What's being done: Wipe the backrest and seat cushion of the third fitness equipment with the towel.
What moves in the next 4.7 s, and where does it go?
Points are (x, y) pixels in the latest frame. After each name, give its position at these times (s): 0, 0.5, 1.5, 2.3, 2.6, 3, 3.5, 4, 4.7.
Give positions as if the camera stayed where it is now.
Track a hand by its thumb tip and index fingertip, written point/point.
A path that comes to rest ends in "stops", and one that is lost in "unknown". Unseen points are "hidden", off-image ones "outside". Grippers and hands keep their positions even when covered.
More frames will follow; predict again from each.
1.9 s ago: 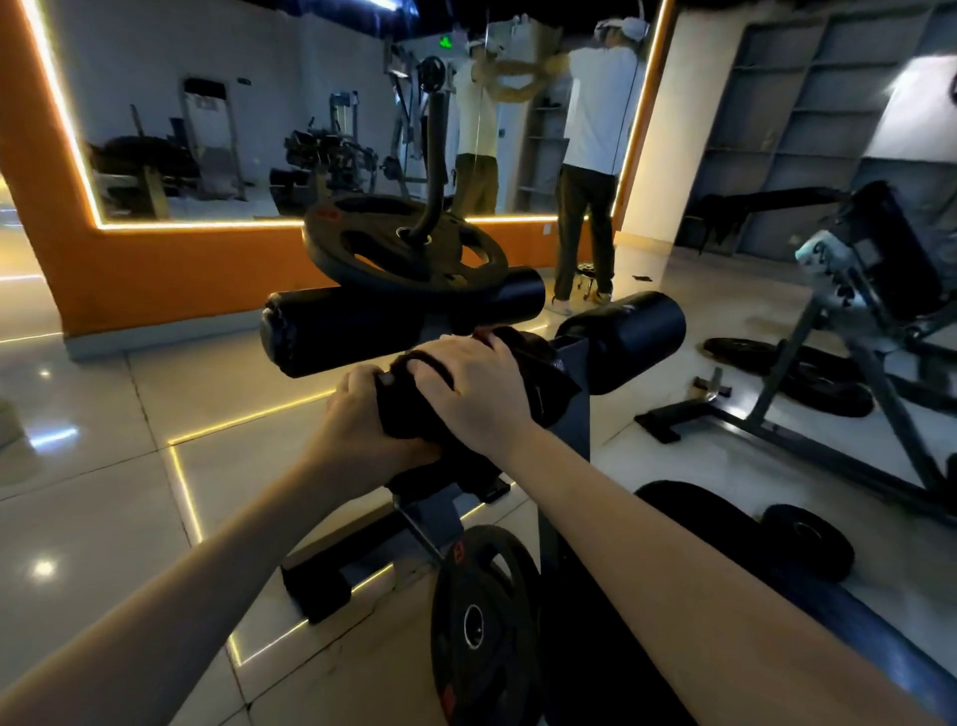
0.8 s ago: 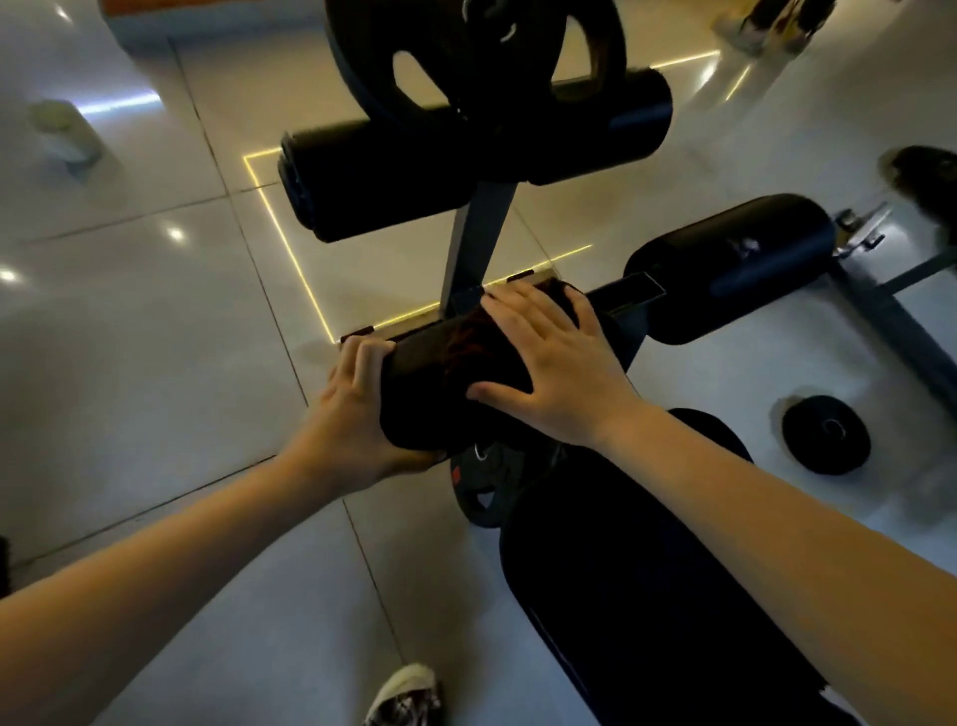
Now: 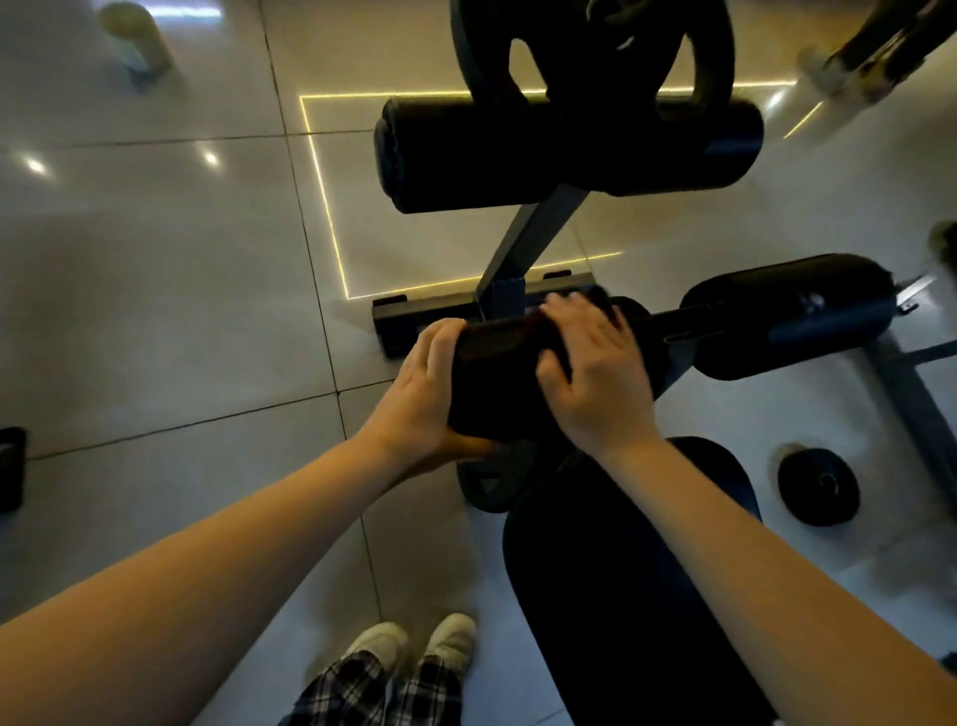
dark maroon towel: (568, 326) (455, 331) (620, 309) (642, 345) (518, 363) (644, 384) (630, 329) (653, 341) (643, 330)
left hand: (505, 444)/(465, 317) (502, 438)/(477, 350) (497, 447)/(462, 307) (494, 435)/(478, 328) (491, 426)/(466, 328) (472, 437)/(485, 325) (485, 445)/(485, 320) (488, 442)/(480, 338) (496, 445)/(515, 320)
right hand: (547, 343)/(544, 308) (435, 345)/(438, 329) (602, 307)/(591, 291) (587, 328)/(595, 299) (520, 359)/(519, 318) (583, 344)/(600, 310) (614, 325)/(626, 299) (613, 341)/(635, 298) (615, 335)/(633, 299)

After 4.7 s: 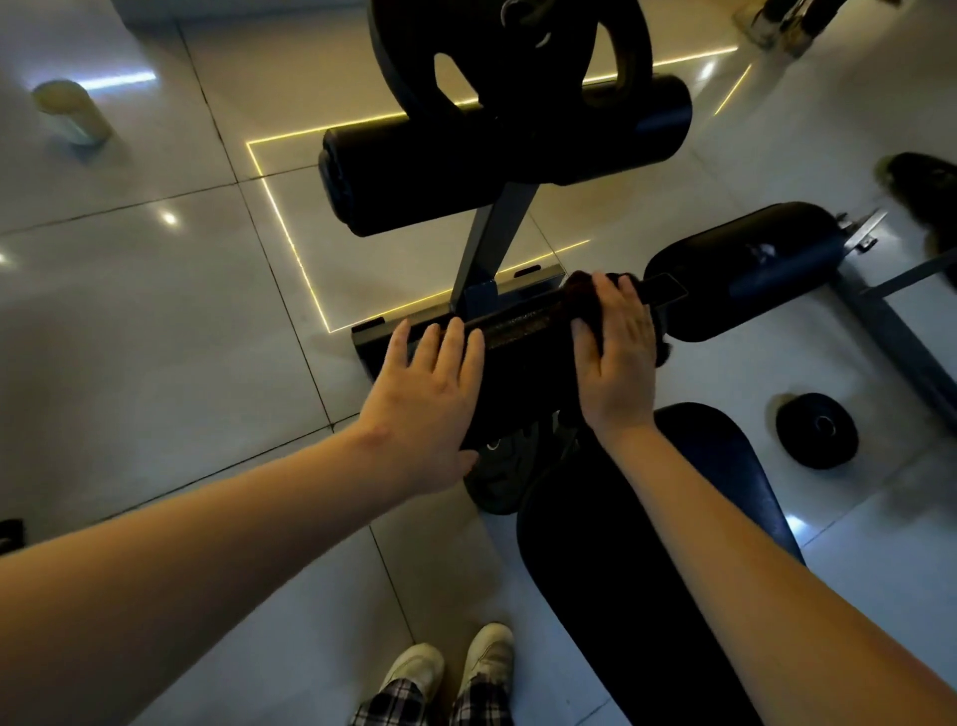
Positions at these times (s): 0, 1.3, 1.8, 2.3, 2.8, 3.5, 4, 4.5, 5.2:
dark maroon towel: (606, 307) (720, 329) (925, 347) (858, 355) (762, 269) (800, 217) (814, 222) (776, 251) (812, 231)
left hand: (485, 443)/(481, 319) (746, 247)/(721, 238) (924, 306)/(924, 293) (834, 318)/(837, 313) (758, 210)/(752, 191) (708, 298)/(729, 223) (709, 298)/(730, 224) (690, 291)/(727, 217) (703, 296)/(722, 220)
right hand: (580, 317)/(592, 279) (806, 241)/(707, 248) (956, 335)/(948, 321) (903, 352)/(897, 343) (853, 236)/(878, 231) (775, 216)/(821, 198) (790, 210)/(841, 204) (750, 255)/(816, 225) (774, 222)/(830, 208)

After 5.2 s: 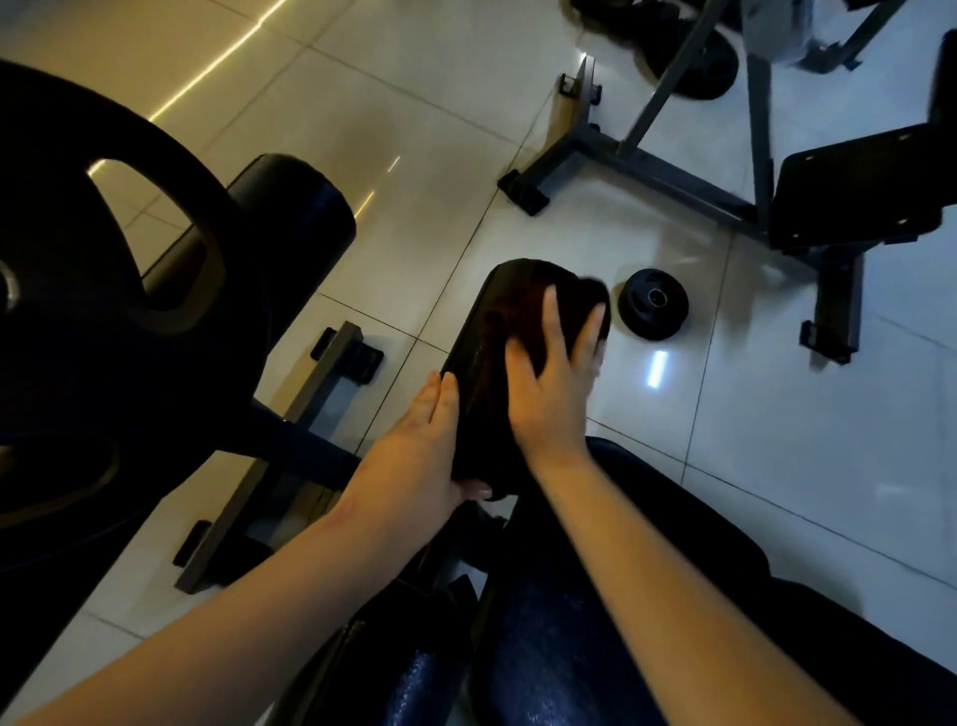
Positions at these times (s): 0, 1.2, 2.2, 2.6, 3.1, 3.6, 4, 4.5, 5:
dark maroon towel: (550, 317) (504, 367) (540, 283) (512, 383) (528, 302) (523, 272) (479, 378) (516, 310) (517, 271)
left hand: (489, 478)/(451, 358) (478, 483)/(454, 362) (500, 467)/(451, 363) (514, 466)/(455, 419) (533, 470)/(425, 383) (537, 473)/(426, 396) (478, 472)/(451, 417) (527, 475)/(448, 416) (541, 465)/(422, 392)
right hand: (506, 329)/(551, 276) (477, 384)/(498, 318) (518, 291)/(533, 250) (484, 411)/(487, 349) (487, 339)/(495, 286) (493, 282)/(495, 257) (458, 413)/(445, 360) (473, 348)/(473, 305) (493, 277)/(497, 247)

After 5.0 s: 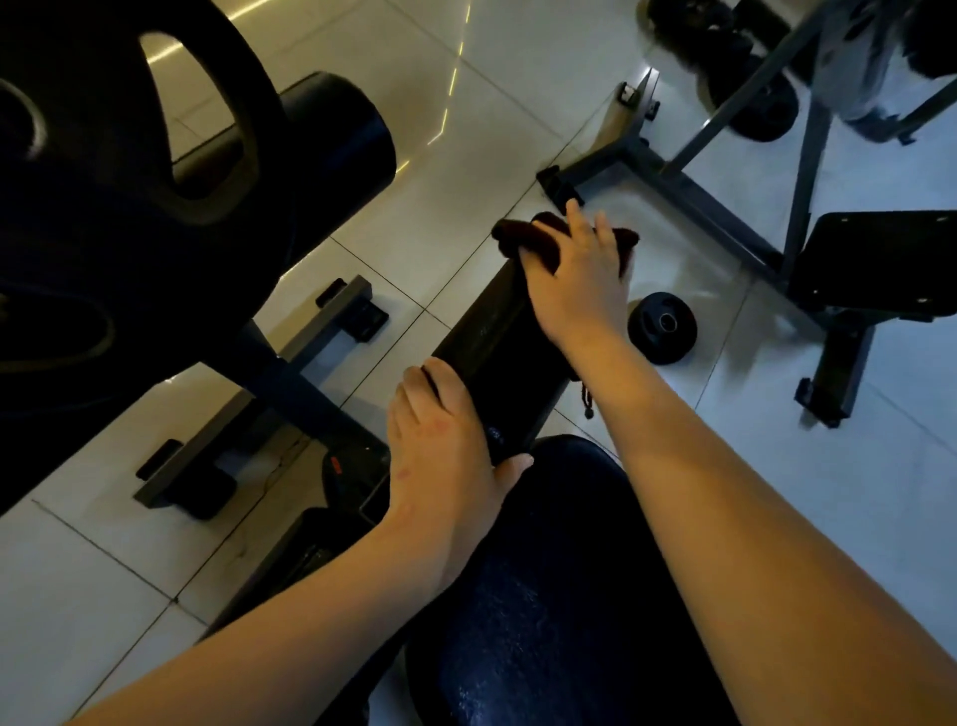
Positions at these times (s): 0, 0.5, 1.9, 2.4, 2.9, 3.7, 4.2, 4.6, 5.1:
dark maroon towel: (550, 244) (487, 333) (514, 320) (546, 254) (537, 277) (534, 256) (510, 353) (589, 319) (596, 293)
left hand: (534, 439)/(432, 341) (521, 434)/(458, 363) (529, 447)/(446, 349) (520, 428)/(439, 370) (523, 433)/(432, 366) (509, 454)/(437, 368) (517, 459)/(465, 321) (520, 447)/(471, 330) (490, 433)/(471, 351)
right hand: (525, 244)/(535, 217) (460, 367)/(462, 312) (482, 337)/(480, 296) (520, 257)/(528, 230) (507, 289)/(501, 251) (518, 263)/(525, 227) (510, 359)/(519, 306) (564, 312)/(609, 266) (593, 276)/(638, 251)

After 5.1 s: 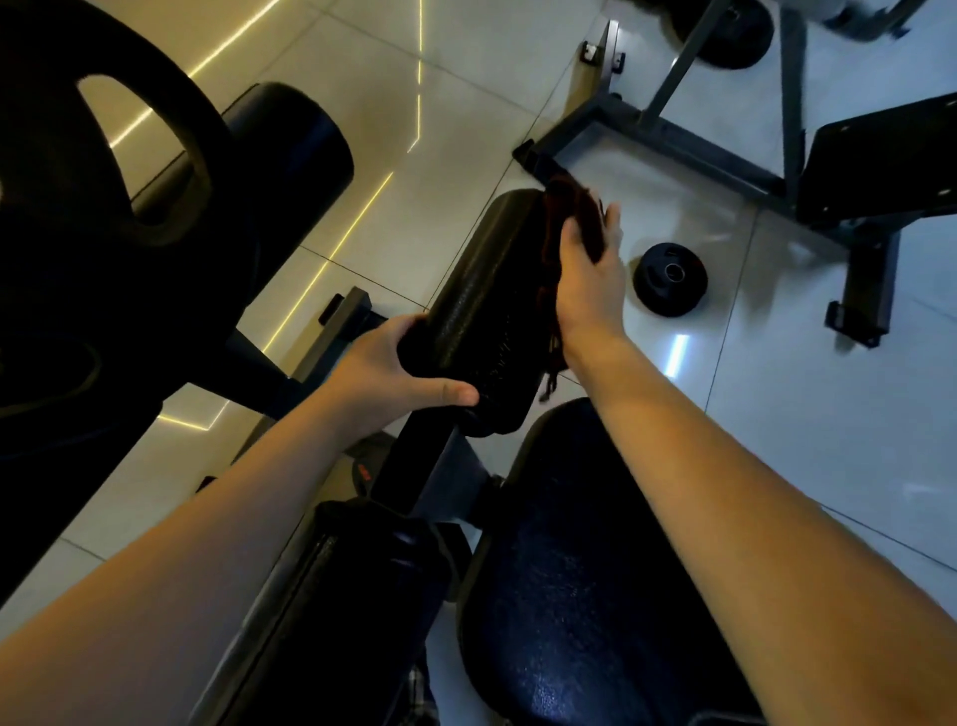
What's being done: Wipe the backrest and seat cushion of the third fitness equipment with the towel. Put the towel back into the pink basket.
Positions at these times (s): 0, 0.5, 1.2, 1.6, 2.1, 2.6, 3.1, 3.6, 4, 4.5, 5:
dark maroon towel: (568, 240) (558, 301) (553, 310) (561, 330) (590, 276) (649, 429) hidden hidden hidden hidden hidden
left hand: (480, 397)/(452, 322) (526, 452)/(513, 249) (493, 423)/(485, 244) (483, 426)/(474, 251) (518, 404)/(457, 265) (625, 472)/(670, 355) unknown
right hand: (559, 220)/(605, 188) (550, 296)/(592, 251) (540, 296)/(590, 251) (547, 326)/(588, 288) (598, 247)/(587, 245) (694, 396)/(620, 385) unknown

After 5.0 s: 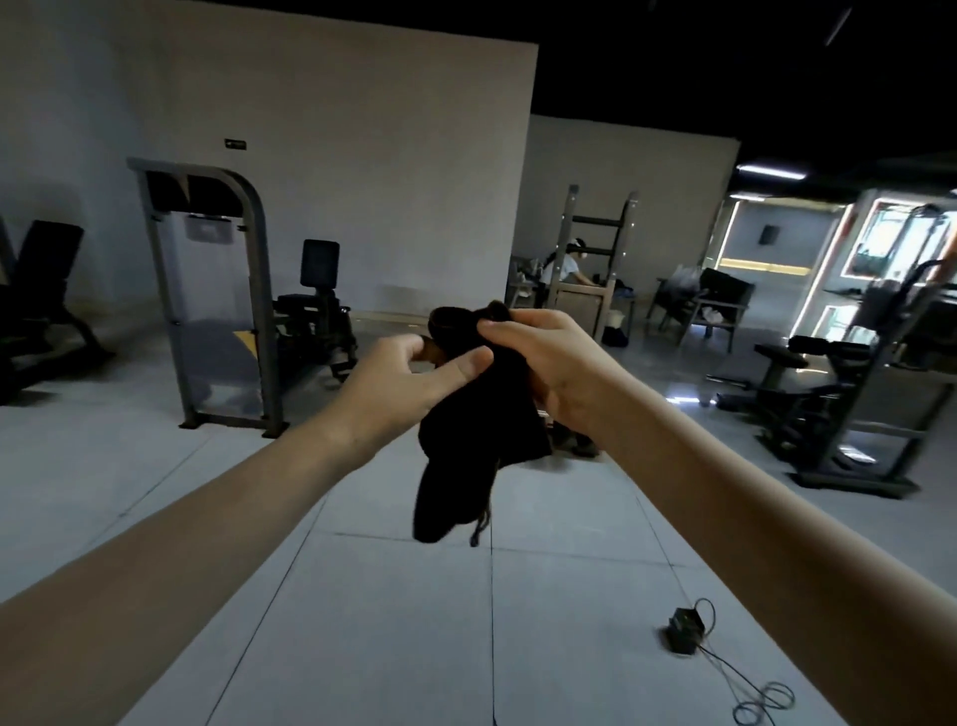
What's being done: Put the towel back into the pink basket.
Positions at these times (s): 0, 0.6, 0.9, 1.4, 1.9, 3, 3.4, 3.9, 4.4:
dark maroon towel: (476, 419) (524, 335) (539, 315) (531, 287) (534, 287) (655, 283) (707, 291) (794, 288) (894, 302)
left hand: (493, 346)/(471, 363) (481, 291)/(492, 299) (503, 271)/(509, 280) (513, 244)/(513, 251) (508, 270)/(510, 266) (639, 259)/(643, 258) (692, 271)/(695, 270) (786, 269)/(781, 275) (922, 277)/(919, 292)
right hand: (476, 326)/(466, 329) (553, 290)/(546, 290) (562, 280)/(560, 280) (561, 260)/(558, 257) (577, 265)/(586, 262) (688, 269)/(688, 270) (750, 279)/(750, 272) (835, 273)/(833, 275) (928, 278)/(920, 287)

